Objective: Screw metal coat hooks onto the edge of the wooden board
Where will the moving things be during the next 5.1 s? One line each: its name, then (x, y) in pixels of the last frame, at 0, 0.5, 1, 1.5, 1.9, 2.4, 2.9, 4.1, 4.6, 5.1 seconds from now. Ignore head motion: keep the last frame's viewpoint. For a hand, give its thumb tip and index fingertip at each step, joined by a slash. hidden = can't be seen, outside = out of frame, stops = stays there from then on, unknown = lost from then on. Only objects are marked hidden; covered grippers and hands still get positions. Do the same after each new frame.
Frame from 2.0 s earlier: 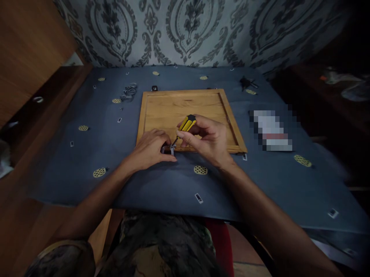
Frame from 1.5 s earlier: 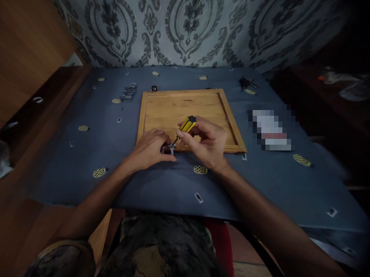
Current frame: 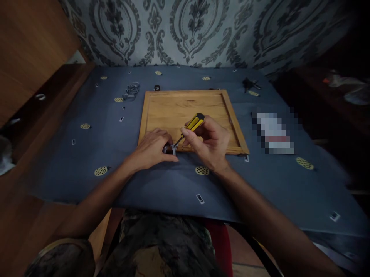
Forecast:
right hand: (176, 130)/(188, 134) (176, 130)/(187, 133) (175, 135)/(182, 130) (171, 137)/(189, 136) (177, 133)/(180, 129) (177, 132)/(183, 132) (192, 127)/(189, 127) (182, 126)/(185, 129) (179, 130)/(180, 128) (174, 131)/(194, 134)

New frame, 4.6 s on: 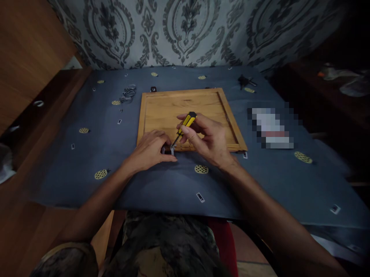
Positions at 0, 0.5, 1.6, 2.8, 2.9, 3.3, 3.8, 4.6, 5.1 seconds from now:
right hand: (175, 130)/(177, 128) (171, 131)/(190, 133) (181, 125)/(187, 128) (173, 132)/(185, 134) (172, 133)/(188, 135) (171, 135)/(184, 131) (171, 133)/(185, 137) (177, 126)/(189, 132) (174, 128)/(184, 132)

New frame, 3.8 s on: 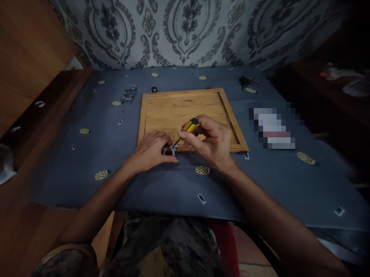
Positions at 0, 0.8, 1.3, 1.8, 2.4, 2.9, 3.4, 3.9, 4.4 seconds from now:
yellow and black screwdriver: (186, 132) (189, 129) (186, 129) (186, 130) (181, 131) (176, 130) (180, 129) stops
right hand: (172, 134)/(186, 137) (179, 126)/(190, 133) (175, 128)/(185, 132) (179, 130)/(178, 127) (173, 132)/(170, 127) (165, 134)/(173, 133) (170, 131)/(176, 130) (169, 130)/(183, 133) (170, 130)/(182, 133)

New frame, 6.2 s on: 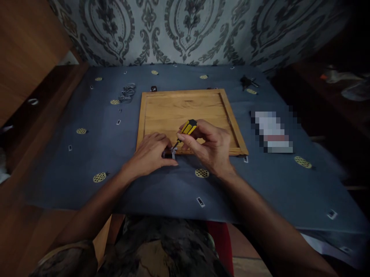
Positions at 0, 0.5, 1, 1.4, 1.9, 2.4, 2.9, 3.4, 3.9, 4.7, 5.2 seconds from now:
yellow and black screwdriver: (184, 133) (186, 134) (196, 128) (208, 121) (191, 112) stops
left hand: (177, 162)/(170, 150) (177, 162)/(170, 151) (177, 162)/(170, 150) (177, 164)/(170, 151) (178, 163)/(170, 150) (176, 160)/(169, 149) (176, 162)/(169, 150) (174, 162)/(169, 144) (162, 160)/(157, 143) (115, 111)/(121, 108) (116, 114)/(120, 115)
right hand: (174, 133)/(181, 136) (178, 134)/(184, 140) (196, 121)/(193, 125) (208, 108)/(202, 115) (188, 114)/(185, 105) (177, 155)/(169, 152) (178, 158)/(169, 156) (178, 158)/(170, 157) (178, 158)/(170, 156) (178, 157)/(167, 153) (178, 157)/(168, 154)

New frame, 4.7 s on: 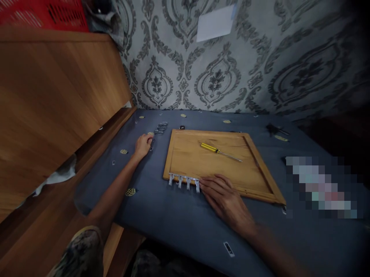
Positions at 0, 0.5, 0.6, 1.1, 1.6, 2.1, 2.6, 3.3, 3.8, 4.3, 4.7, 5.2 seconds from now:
left hand: (150, 140)/(154, 139) (150, 143)/(153, 143) (150, 143)/(152, 143) (149, 143)/(149, 145) (177, 156)/(173, 155) (203, 180)/(201, 181) (201, 182)/(200, 178) (201, 183)/(197, 180) stops
right hand: (203, 189)/(192, 184) (203, 190)/(193, 185) (203, 190)/(194, 187) (203, 190)/(195, 187) (209, 188)/(201, 185) (212, 186)/(203, 184) (210, 187)/(201, 183) (209, 186)/(202, 185) (209, 187)/(200, 185) (208, 187)/(200, 185) (208, 188)/(198, 182) (208, 188)/(198, 182)

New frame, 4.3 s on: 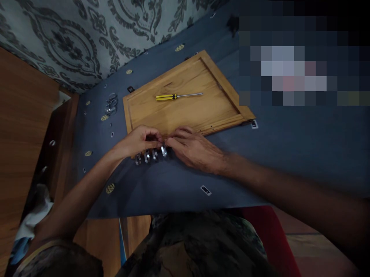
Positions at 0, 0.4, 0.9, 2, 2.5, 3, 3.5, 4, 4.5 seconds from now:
left hand: (166, 146)/(160, 145) (166, 147)/(161, 145) (166, 147)/(160, 145) (164, 147)/(160, 145) (164, 147)/(162, 144) (166, 146)/(162, 144) (164, 149)/(162, 146) (154, 155)/(155, 153) (162, 173)/(162, 154)

